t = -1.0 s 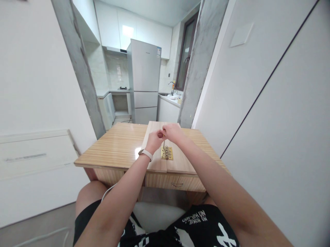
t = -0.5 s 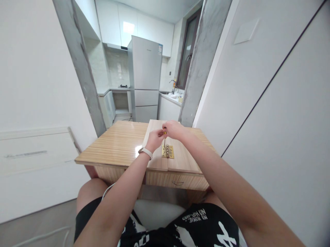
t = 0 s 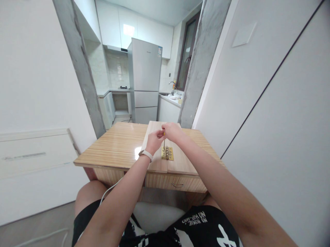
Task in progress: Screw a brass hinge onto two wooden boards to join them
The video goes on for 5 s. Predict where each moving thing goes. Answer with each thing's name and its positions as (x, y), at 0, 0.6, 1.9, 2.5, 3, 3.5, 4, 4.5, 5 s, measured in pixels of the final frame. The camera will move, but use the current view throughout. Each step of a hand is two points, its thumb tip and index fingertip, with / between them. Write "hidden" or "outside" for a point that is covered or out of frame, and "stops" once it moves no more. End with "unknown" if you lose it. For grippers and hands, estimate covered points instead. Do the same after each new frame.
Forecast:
yellow and black screwdriver: (164, 139) (165, 139) (180, 137) (185, 143) (179, 151) (175, 156) (176, 157) stops
left hand: (167, 136)/(167, 134) (167, 137)/(169, 134) (155, 145)/(156, 145) (161, 142)/(163, 143) (167, 143)/(168, 145) (169, 144)/(170, 146) (170, 145)/(171, 148) (172, 146)/(173, 149) (172, 147)/(174, 146)
right hand: (165, 132)/(164, 132) (165, 135)/(165, 134) (183, 132)/(187, 124) (186, 139)/(187, 136) (174, 154)/(176, 151) (173, 159)/(172, 158) (172, 159)/(173, 159) (173, 159)/(174, 160) (173, 158)/(173, 157)

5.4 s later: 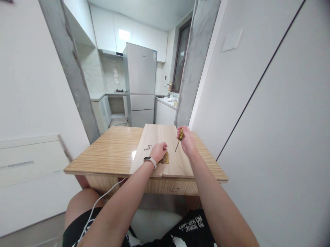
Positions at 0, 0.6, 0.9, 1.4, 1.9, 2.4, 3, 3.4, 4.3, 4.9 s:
yellow and black screwdriver: (179, 139) (170, 137) (170, 137) stops
left hand: (166, 151)/(168, 148) (166, 151)/(167, 149) (165, 151)/(167, 149) (165, 151)/(167, 149) (169, 145)/(167, 142) (168, 140)/(169, 139) (170, 139)/(170, 134) (170, 140)/(170, 135) (171, 138)/(170, 136) (170, 138)/(170, 129)
right hand: (185, 126)/(179, 130) (175, 126)/(171, 130) (174, 127)/(170, 130) (165, 130)/(162, 130) (162, 130)/(166, 131) (167, 132)/(165, 130) (166, 130)/(169, 131) (167, 131)/(168, 133) (165, 132)/(170, 133) (173, 148)/(175, 149)

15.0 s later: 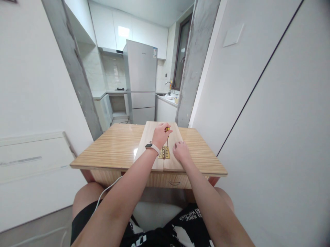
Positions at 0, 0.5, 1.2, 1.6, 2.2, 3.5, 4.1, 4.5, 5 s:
right hand: (175, 146)/(175, 147) (175, 146)/(175, 147) (175, 146)/(176, 147) (175, 146)/(175, 147) (175, 146)/(175, 147) (175, 146)/(175, 147) (175, 146)/(176, 147) (175, 146)/(175, 147) (173, 129)/(170, 124)

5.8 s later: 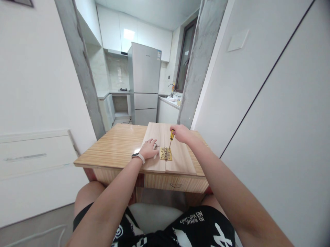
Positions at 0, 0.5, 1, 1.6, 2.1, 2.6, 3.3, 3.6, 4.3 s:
right hand: (174, 132)/(171, 133) (173, 131)/(175, 133) (175, 133)/(171, 133) (171, 133)/(175, 133) (175, 133)/(172, 133) (173, 133)/(172, 135) (174, 137)/(174, 138) (172, 137)/(173, 137) (171, 141)/(172, 139)

